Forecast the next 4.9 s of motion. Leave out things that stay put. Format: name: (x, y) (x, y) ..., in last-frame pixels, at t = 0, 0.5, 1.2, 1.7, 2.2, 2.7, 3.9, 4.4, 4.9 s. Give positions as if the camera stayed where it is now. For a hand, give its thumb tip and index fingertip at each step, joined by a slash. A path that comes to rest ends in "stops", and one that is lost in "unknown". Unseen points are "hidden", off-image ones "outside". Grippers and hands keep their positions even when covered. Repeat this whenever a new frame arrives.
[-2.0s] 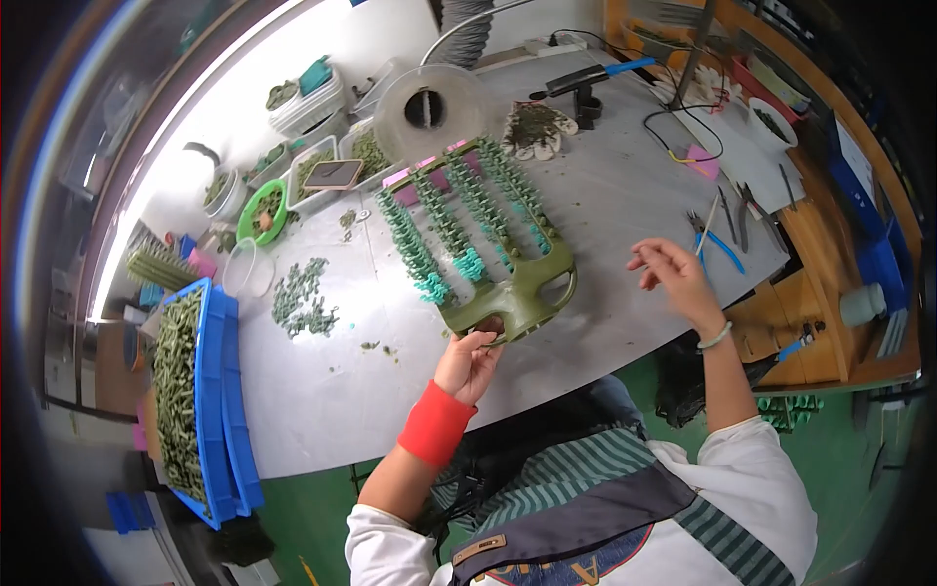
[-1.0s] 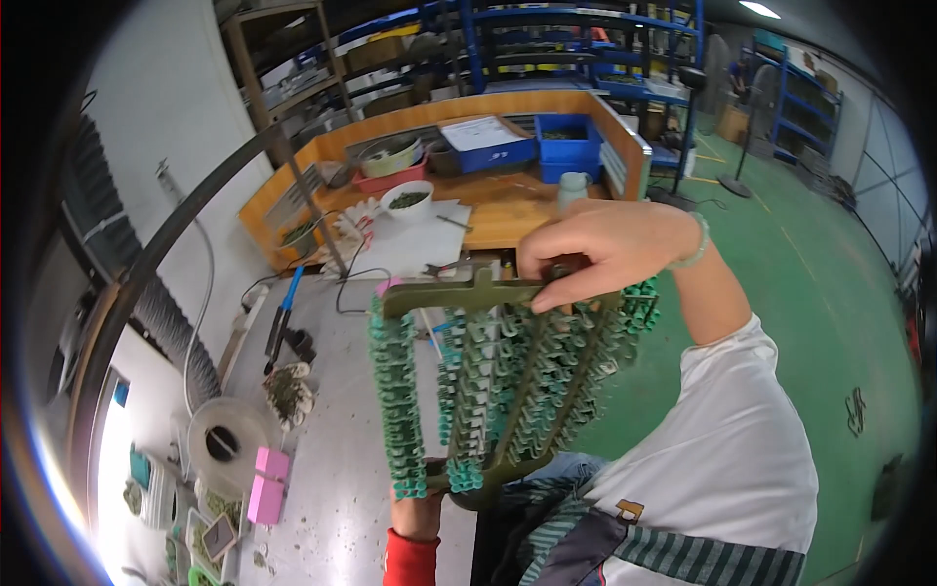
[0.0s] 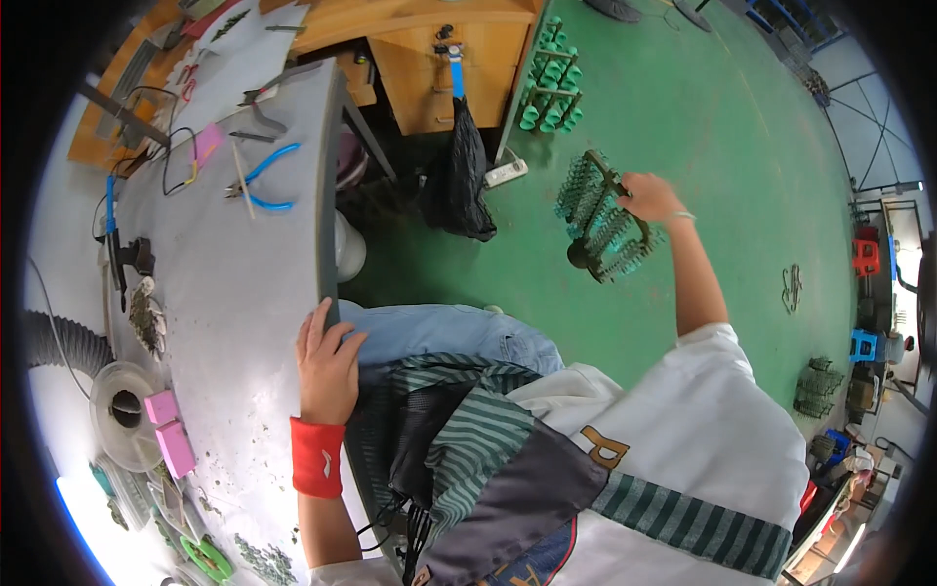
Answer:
olive rack with teal clips: (608, 217) (593, 213) (535, 219) hidden hidden hidden hidden hidden hidden
left hand: (348, 349)/(359, 338) (348, 378)/(355, 368) (267, 376)/(268, 357) (288, 550)/(282, 544) (322, 581)/(320, 583) outside outside outside outside
right hand: (621, 200)/(627, 191) (613, 213)/(615, 211) (493, 196)/(502, 200) (222, 429)/(228, 429) (239, 582)/(243, 573) outside outside outside outside

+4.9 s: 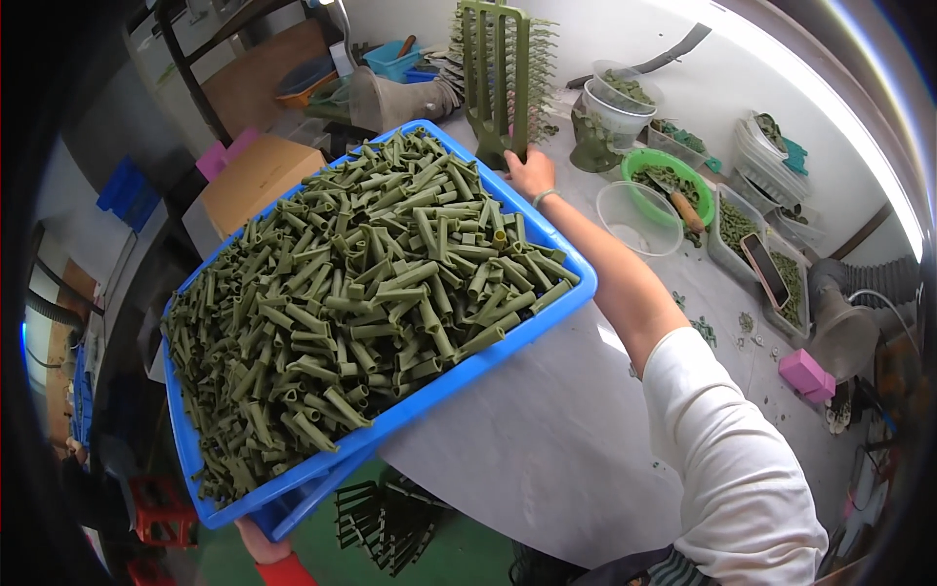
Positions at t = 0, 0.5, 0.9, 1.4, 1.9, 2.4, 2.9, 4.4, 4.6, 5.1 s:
olive rack with olive clips: (498, 81) (501, 99) (515, 75) (804, 225) (829, 566) outside outside (776, 564) stops
left hand: (226, 504)/(242, 482) (231, 485)/(244, 467) (228, 478)/(242, 456) (230, 468)/(246, 443) (237, 440)/(256, 418) outside unknown
right hand: (505, 151)/(512, 156) (536, 184)/(549, 185) (567, 174)/(576, 172) (774, 414)/(784, 396) outside outside outside outside outside outside

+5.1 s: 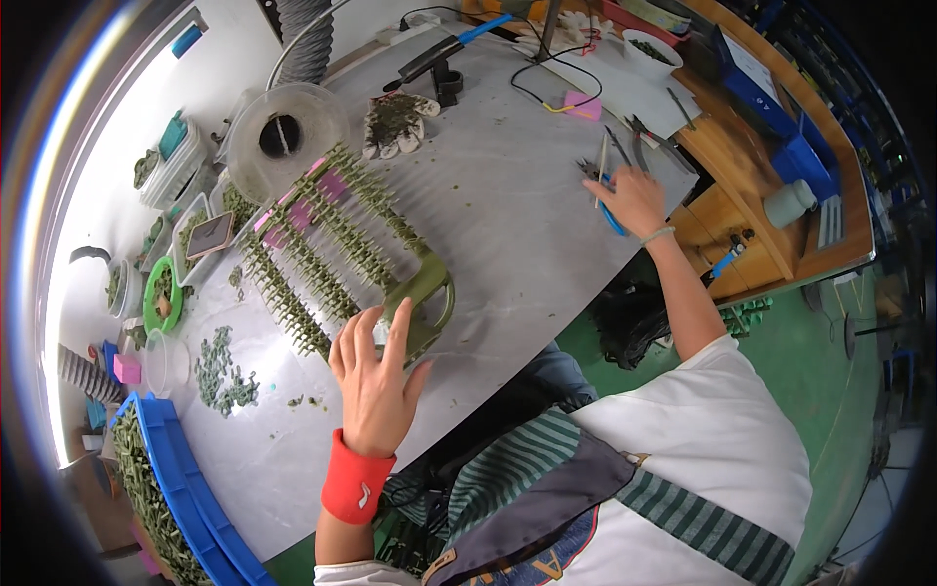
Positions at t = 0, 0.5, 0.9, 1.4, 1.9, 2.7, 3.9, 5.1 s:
blue-handled cutting pliers: (603, 196) (603, 196) (593, 191) (427, 278) (420, 283) (416, 282) (408, 292) (379, 329)
thin wooden stick: (602, 167) (593, 137) (600, 150) stops
left hand: (419, 367)/(404, 304) (381, 393)/(368, 355) (372, 390)/(362, 359) (362, 308)/(357, 285) (373, 280)/(371, 264) (354, 275)/(350, 269) (300, 338)/(295, 323) (342, 308)/(338, 298)
right hand: (590, 183)/(620, 177) (619, 161)/(634, 147) (606, 216)/(617, 190) (485, 289)/(454, 246) (463, 306)/(437, 252) (457, 307)/(435, 255) (453, 307)/(435, 272) (414, 342)/(419, 296)

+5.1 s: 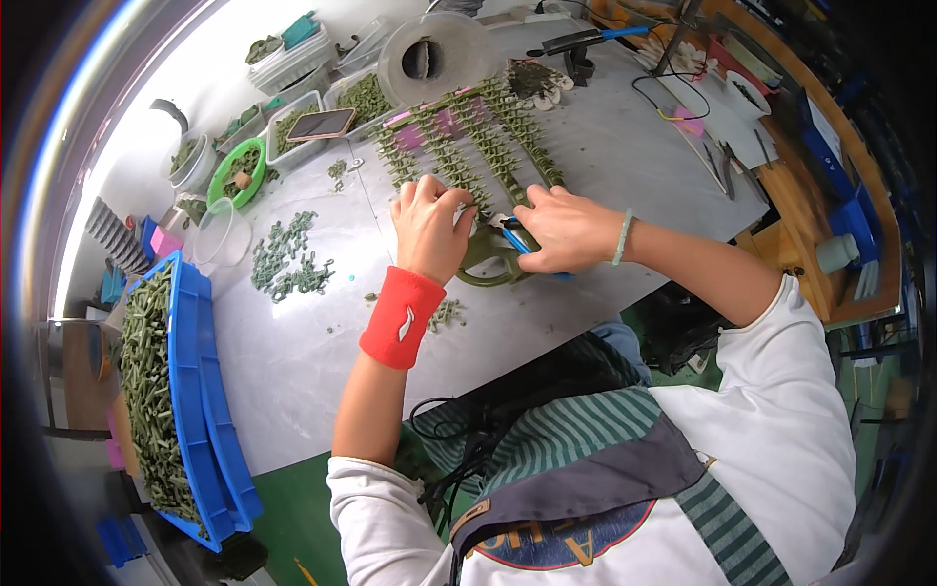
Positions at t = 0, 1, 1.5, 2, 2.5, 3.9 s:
blue-handled cutting pliers: (512, 231) (507, 219) (513, 217) (512, 241) (483, 246) (474, 238)
left hand: (469, 210)/(469, 199) (459, 206)/(458, 199) (465, 207)/(465, 199) (400, 302)/(403, 298) (427, 244)/(423, 224) (424, 233)/(421, 226)
right hand: (531, 259)/(541, 224) (523, 245)/(523, 202) (525, 235)/(529, 219) (532, 267)/(516, 226) (501, 269)/(488, 230) (487, 256)/(479, 221)

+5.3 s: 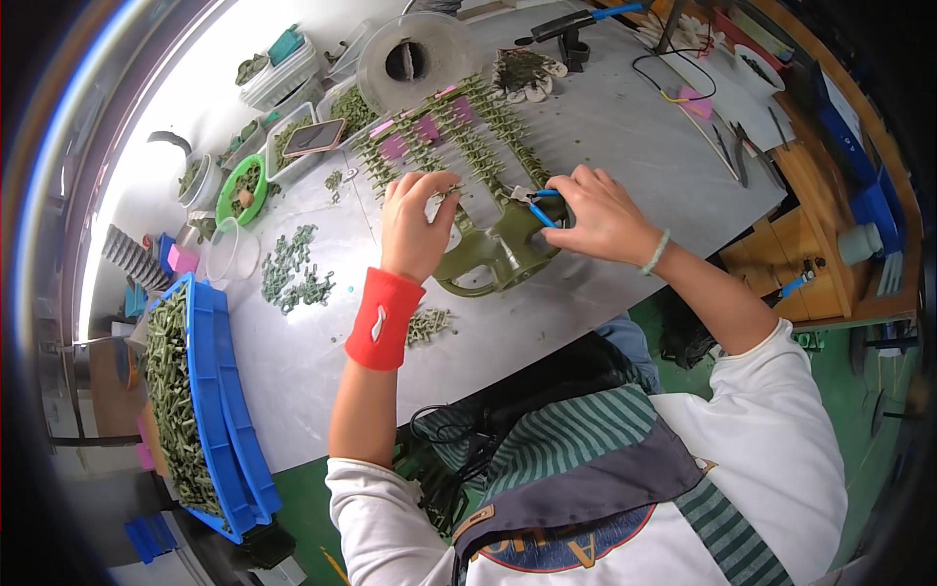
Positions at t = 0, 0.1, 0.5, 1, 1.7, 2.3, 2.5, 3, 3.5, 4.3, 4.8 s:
olive rack with olive clips: (458, 185) (458, 185) (458, 185) (458, 185) (458, 185) (461, 183) (451, 162) (484, 189) (499, 199) (503, 183) (491, 181)
blue-handled cutting pliers: (539, 204) (528, 201) (542, 207) (631, 219) (631, 198) (639, 202) stops
left hand: (450, 198)/(452, 181) (458, 195)/(461, 178) (427, 218)/(426, 197) unknown
right hand: (555, 234)/(557, 191) (546, 232)/(552, 189) (559, 237)/(561, 195) (635, 244)/(640, 209) (616, 221)/(627, 182) (486, 298)/(463, 243) (512, 277)/(493, 208) (574, 248)/(551, 205) (591, 279)/(570, 231) (609, 270)/(587, 220) (579, 240)/(558, 203)

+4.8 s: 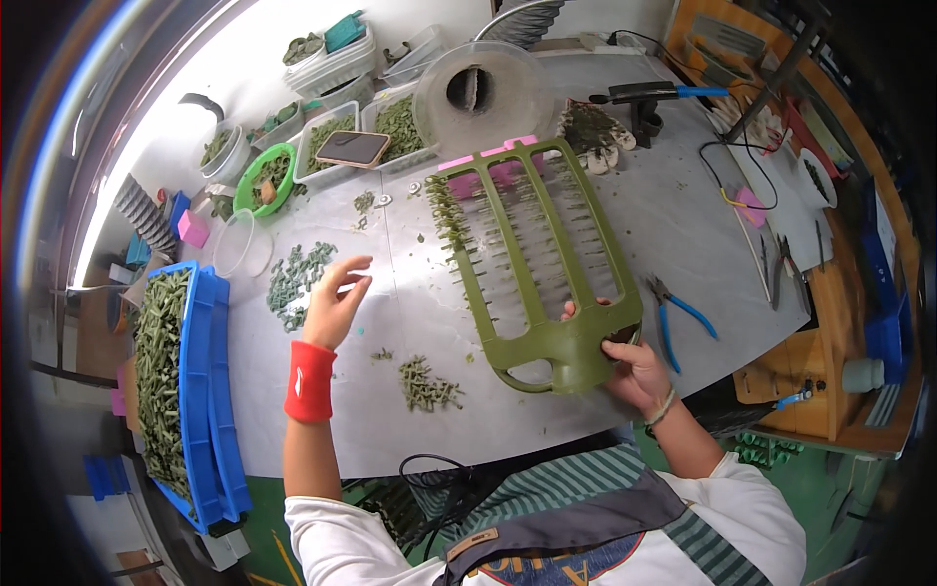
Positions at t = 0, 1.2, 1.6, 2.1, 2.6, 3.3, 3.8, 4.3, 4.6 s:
blue-handled cutting pliers: (674, 312) (580, 254) (515, 236) (509, 232) (502, 230) (506, 229) (497, 221) (499, 217) (488, 216)
left hand: (370, 282)/(370, 261) (428, 283)/(429, 264) (449, 247)/(444, 230) (451, 241)/(449, 232) (452, 240)/(451, 234) (413, 234)/(419, 227) (455, 226)/(454, 223) (415, 228)/(419, 223) (433, 220)/(437, 214)
right hand: (607, 349)/(597, 302) (611, 282)/(606, 232) (555, 257)/(534, 210) (549, 253)/(524, 207) (540, 245)/(511, 211) (545, 251)/(526, 207) (532, 238)/(509, 199) (535, 240)/(517, 201) (524, 235)/(506, 195)

